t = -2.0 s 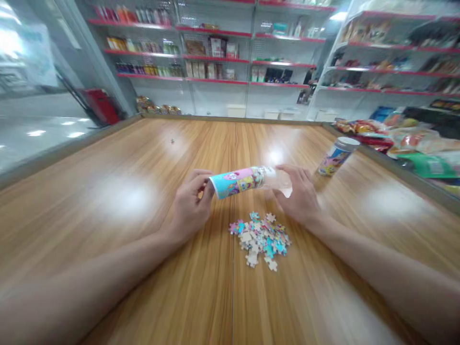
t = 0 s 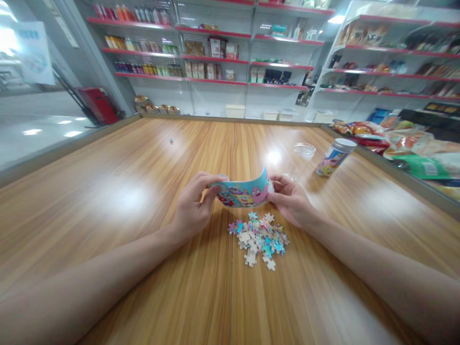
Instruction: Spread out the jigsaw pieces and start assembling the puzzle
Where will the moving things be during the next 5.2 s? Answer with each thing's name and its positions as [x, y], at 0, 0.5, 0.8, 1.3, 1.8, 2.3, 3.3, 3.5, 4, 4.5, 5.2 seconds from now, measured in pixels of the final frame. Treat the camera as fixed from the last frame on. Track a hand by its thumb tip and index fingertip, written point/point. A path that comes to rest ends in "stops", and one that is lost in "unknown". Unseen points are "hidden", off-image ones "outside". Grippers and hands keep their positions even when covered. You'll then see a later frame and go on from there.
cartoon picture sheet: [243, 193] [249, 187] [248, 190] [249, 194] [249, 194] [249, 194] [249, 196] [250, 197] [250, 204] [252, 204] [250, 197]
left hand: [219, 189]/[225, 181] [232, 192]/[229, 187] [230, 191]/[228, 187] [230, 192]/[230, 198] [229, 192]/[228, 208] [229, 192]/[227, 207] [227, 196]/[224, 208] [227, 196]/[224, 208] [232, 203]/[235, 206] [231, 204]/[234, 207] [229, 196]/[228, 205]
right hand: [268, 196]/[268, 183] [262, 195]/[260, 190] [263, 195]/[259, 196] [268, 200]/[265, 201] [269, 192]/[279, 209] [268, 194]/[278, 209] [270, 200]/[276, 208] [270, 205]/[273, 206] [269, 204]/[275, 212] [271, 204]/[264, 202] [271, 195]/[278, 204]

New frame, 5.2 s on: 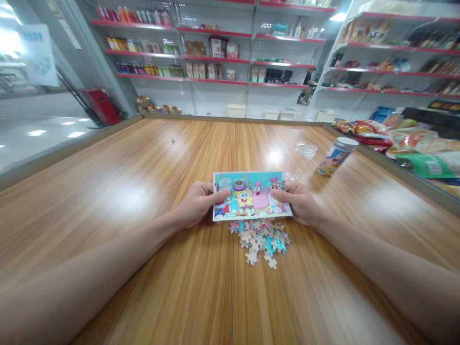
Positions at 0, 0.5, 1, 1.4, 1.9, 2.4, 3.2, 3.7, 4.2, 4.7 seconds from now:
cartoon picture sheet: [251, 196] [251, 183] [248, 189] [250, 185] stops
clear plastic jar: [300, 164] [300, 164] [300, 164] [300, 164] [300, 164] [304, 158] [282, 163] stops
left hand: [230, 195]/[229, 204] [227, 187]/[219, 166] [228, 196]/[233, 182] [221, 193]/[221, 181] [231, 204]/[238, 194] [232, 208]/[239, 198] [230, 205]/[240, 194] [228, 202]/[238, 200] [259, 271]/[262, 218] [246, 240]/[251, 235]
right hand: [272, 194]/[279, 203] [273, 180]/[280, 164] [266, 197]/[260, 192] [265, 199]/[259, 190] [290, 177]/[309, 156] [288, 168]/[298, 156] [279, 179]/[287, 165] [290, 177]/[294, 166] [262, 270]/[251, 216] [253, 240]/[256, 234]

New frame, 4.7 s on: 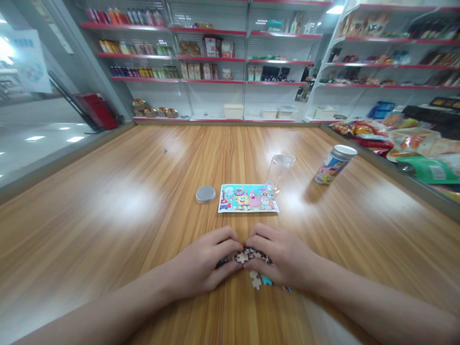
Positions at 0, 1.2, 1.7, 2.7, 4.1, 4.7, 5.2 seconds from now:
pile of jigsaw pieces: [252, 264] [249, 279] [256, 296] stops
left hand: [238, 265]/[244, 259] [237, 281]/[242, 267] [236, 267]/[239, 269] [238, 265]/[236, 270] [227, 256]/[241, 259] [228, 259]/[247, 261] [231, 259]/[246, 259]
right hand: [246, 264]/[250, 256] [254, 288]/[246, 273] [248, 271]/[244, 268] [256, 246]/[258, 253] [266, 262]/[264, 255] [259, 256]/[261, 254] [259, 251]/[256, 248]

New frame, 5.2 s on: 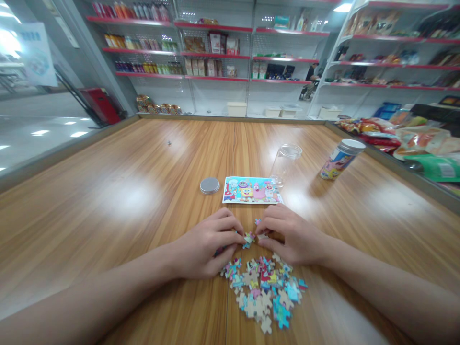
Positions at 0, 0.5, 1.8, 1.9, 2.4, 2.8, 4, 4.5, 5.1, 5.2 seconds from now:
left hand: [235, 247]/[250, 247] [234, 247]/[249, 249] [237, 277]/[256, 265] [238, 272]/[257, 260] [239, 283]/[259, 266] [237, 282]/[259, 266] [240, 260]/[261, 233] [241, 271]/[262, 248] [242, 275]/[260, 252] [241, 274]/[260, 253]
right hand: [263, 241]/[261, 238] [260, 235]/[259, 235] [272, 225]/[264, 223] [274, 227]/[266, 228] [280, 259]/[269, 247] [277, 258]/[272, 250] [276, 215]/[279, 218] [276, 250]/[274, 242] [282, 260]/[278, 242] [283, 249]/[280, 237]

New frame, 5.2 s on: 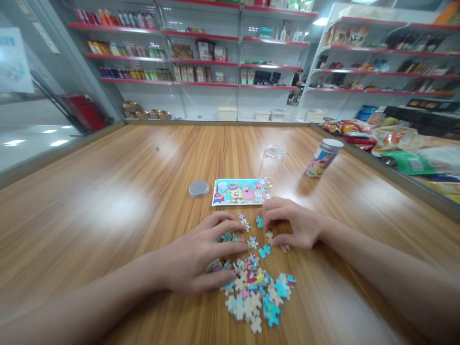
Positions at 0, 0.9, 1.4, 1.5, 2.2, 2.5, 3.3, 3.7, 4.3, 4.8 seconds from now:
left hand: [232, 276]/[250, 253] [230, 277]/[244, 262] [232, 262]/[235, 257] [232, 262]/[234, 259] [231, 273]/[235, 266] [231, 266]/[234, 263] [231, 266]/[228, 263] [231, 268]/[227, 266] [230, 259]/[229, 258] [223, 238]/[230, 243]
right hand: [272, 247]/[269, 235] [258, 271]/[251, 258] [256, 238]/[251, 241] [258, 240]/[247, 241] [249, 257]/[249, 256] [242, 280]/[242, 273] [247, 281]/[246, 272] [247, 284]/[255, 274] [240, 280]/[239, 263] [245, 256]/[245, 256]

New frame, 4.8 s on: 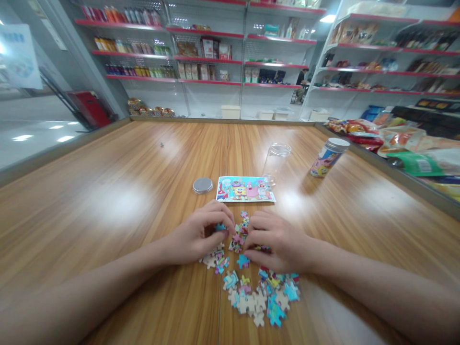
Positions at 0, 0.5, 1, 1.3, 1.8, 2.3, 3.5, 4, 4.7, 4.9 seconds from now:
pile of jigsaw pieces: [254, 281] [254, 273] [249, 261] [253, 259] [253, 267] [254, 275] [252, 270] [260, 271] stops
left hand: [227, 234]/[233, 238] [224, 242]/[240, 236] [211, 251]/[220, 238] [252, 308]/[267, 300] [231, 304]/[249, 310] [232, 336]/[227, 342] [240, 279]/[243, 283] [250, 321]/[249, 300] [248, 309]/[251, 304] [246, 317]/[271, 292]
right hand: [247, 252]/[248, 252] [258, 219]/[256, 222] [305, 288]/[294, 271] [292, 314]/[280, 294] [291, 322]/[281, 307] [288, 282]/[288, 288] [274, 314]/[269, 304] [286, 266]/[288, 274] [294, 312]/[282, 302] [291, 304]/[280, 293]

